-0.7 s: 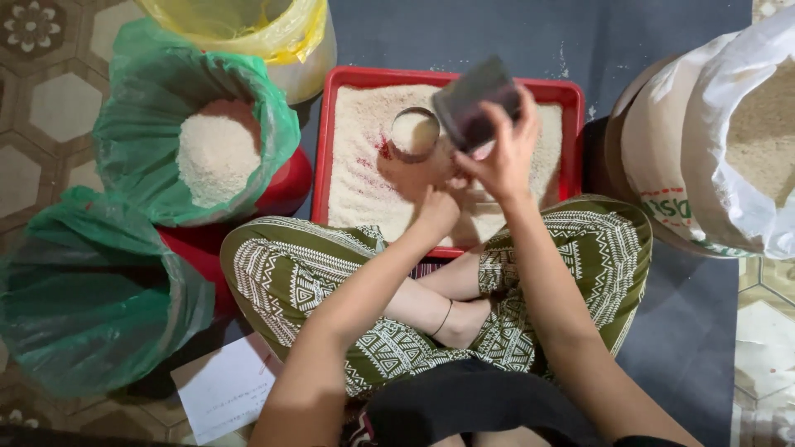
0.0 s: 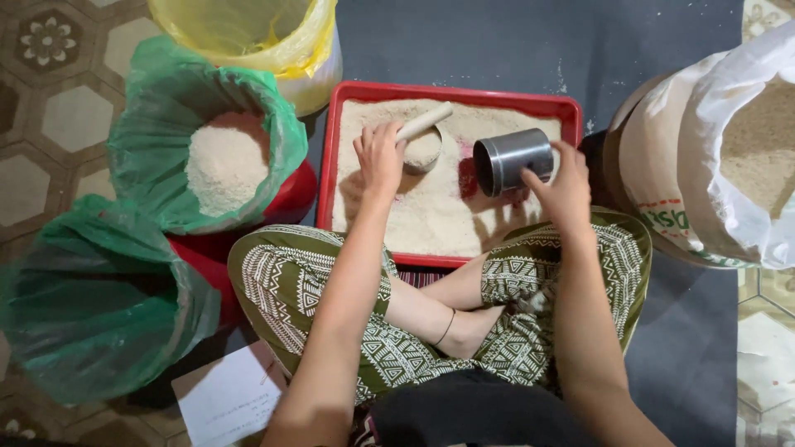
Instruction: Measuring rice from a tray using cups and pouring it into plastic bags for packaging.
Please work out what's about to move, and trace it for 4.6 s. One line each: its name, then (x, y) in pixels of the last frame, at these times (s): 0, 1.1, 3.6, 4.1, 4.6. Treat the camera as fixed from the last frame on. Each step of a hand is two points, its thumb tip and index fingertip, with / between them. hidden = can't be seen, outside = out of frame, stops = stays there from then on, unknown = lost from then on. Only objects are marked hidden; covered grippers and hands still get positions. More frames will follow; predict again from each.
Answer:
dark metal scoop cup: (513, 161) (517, 145) stops
shiny steel measuring cup: (420, 148) (420, 148) (424, 131) stops
pale leveling stick: (420, 124) (435, 132) (431, 182) stops
left hand: (407, 143)/(404, 127) (428, 146)/(424, 135) (433, 157)/(420, 112) stops
right hand: (523, 171)/(551, 143) (580, 378)/(587, 372) unknown

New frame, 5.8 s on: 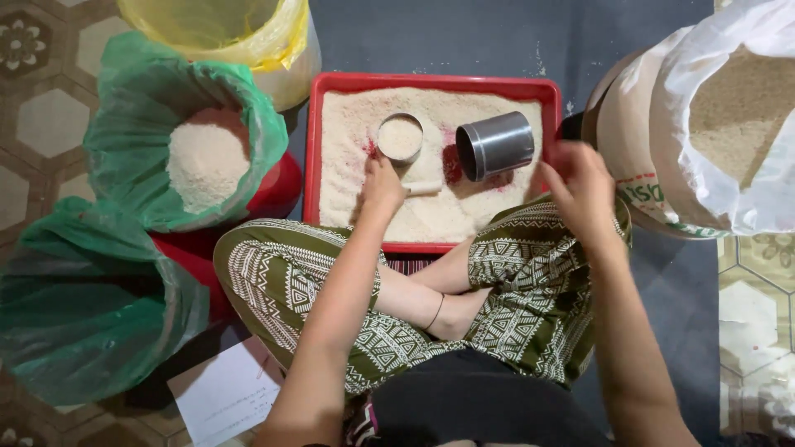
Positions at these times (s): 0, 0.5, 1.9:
shiny steel measuring cup: (400, 138) (400, 133) (221, 86)
left hand: (405, 191)/(384, 163) (421, 154)/(378, 113) (186, 100)/(198, 91)
right hand: (543, 170)/(557, 155) (495, 163)/(523, 129) (505, 165)/(530, 126)

